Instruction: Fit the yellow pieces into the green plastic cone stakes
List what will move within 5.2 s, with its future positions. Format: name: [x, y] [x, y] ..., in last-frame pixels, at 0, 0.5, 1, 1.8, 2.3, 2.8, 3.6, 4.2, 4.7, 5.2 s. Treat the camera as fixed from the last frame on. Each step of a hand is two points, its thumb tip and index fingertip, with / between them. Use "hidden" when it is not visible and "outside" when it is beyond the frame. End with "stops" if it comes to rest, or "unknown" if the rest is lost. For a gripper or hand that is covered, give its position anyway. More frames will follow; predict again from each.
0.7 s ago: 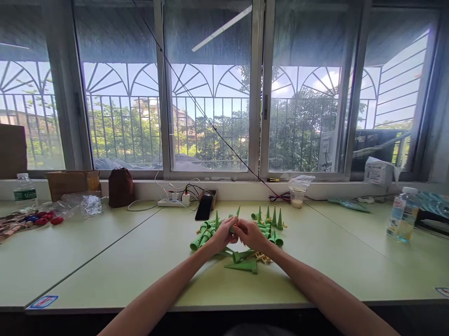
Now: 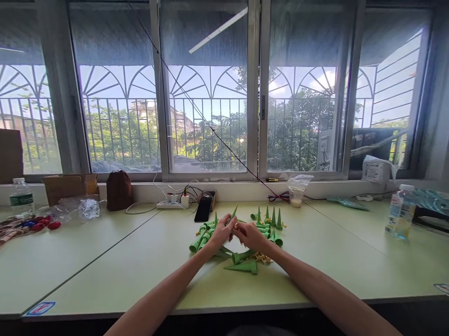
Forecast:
green plastic cone stake: [233, 217] [233, 220] [232, 219] [227, 222] stops
right hand: [234, 231]/[237, 237] [240, 228]/[245, 235] [245, 223]/[244, 225] [252, 233]/[250, 235] [253, 236]/[251, 240] [253, 236]/[250, 240] [257, 239]/[250, 239] [251, 228]/[246, 222] [249, 225]/[246, 220] [247, 226]/[244, 221]

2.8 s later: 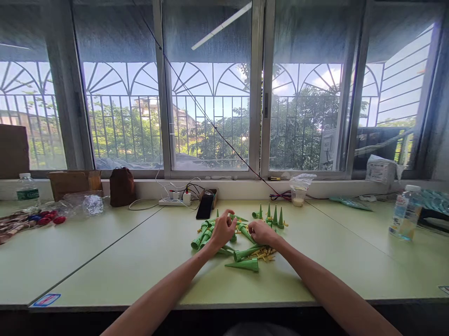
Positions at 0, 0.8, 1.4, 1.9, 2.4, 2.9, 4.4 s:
left hand: [236, 219]/[236, 216] [236, 219]/[236, 217] [237, 221]/[237, 218] [237, 222]/[236, 217] [237, 223]/[237, 219] [237, 224]/[236, 228] [235, 216]/[232, 224]
right hand: [253, 234]/[251, 238] [258, 237]/[251, 237] [252, 226]/[247, 220] [250, 223]/[247, 218] [248, 224]/[245, 219] [247, 223]/[244, 219] [243, 227]/[239, 224]

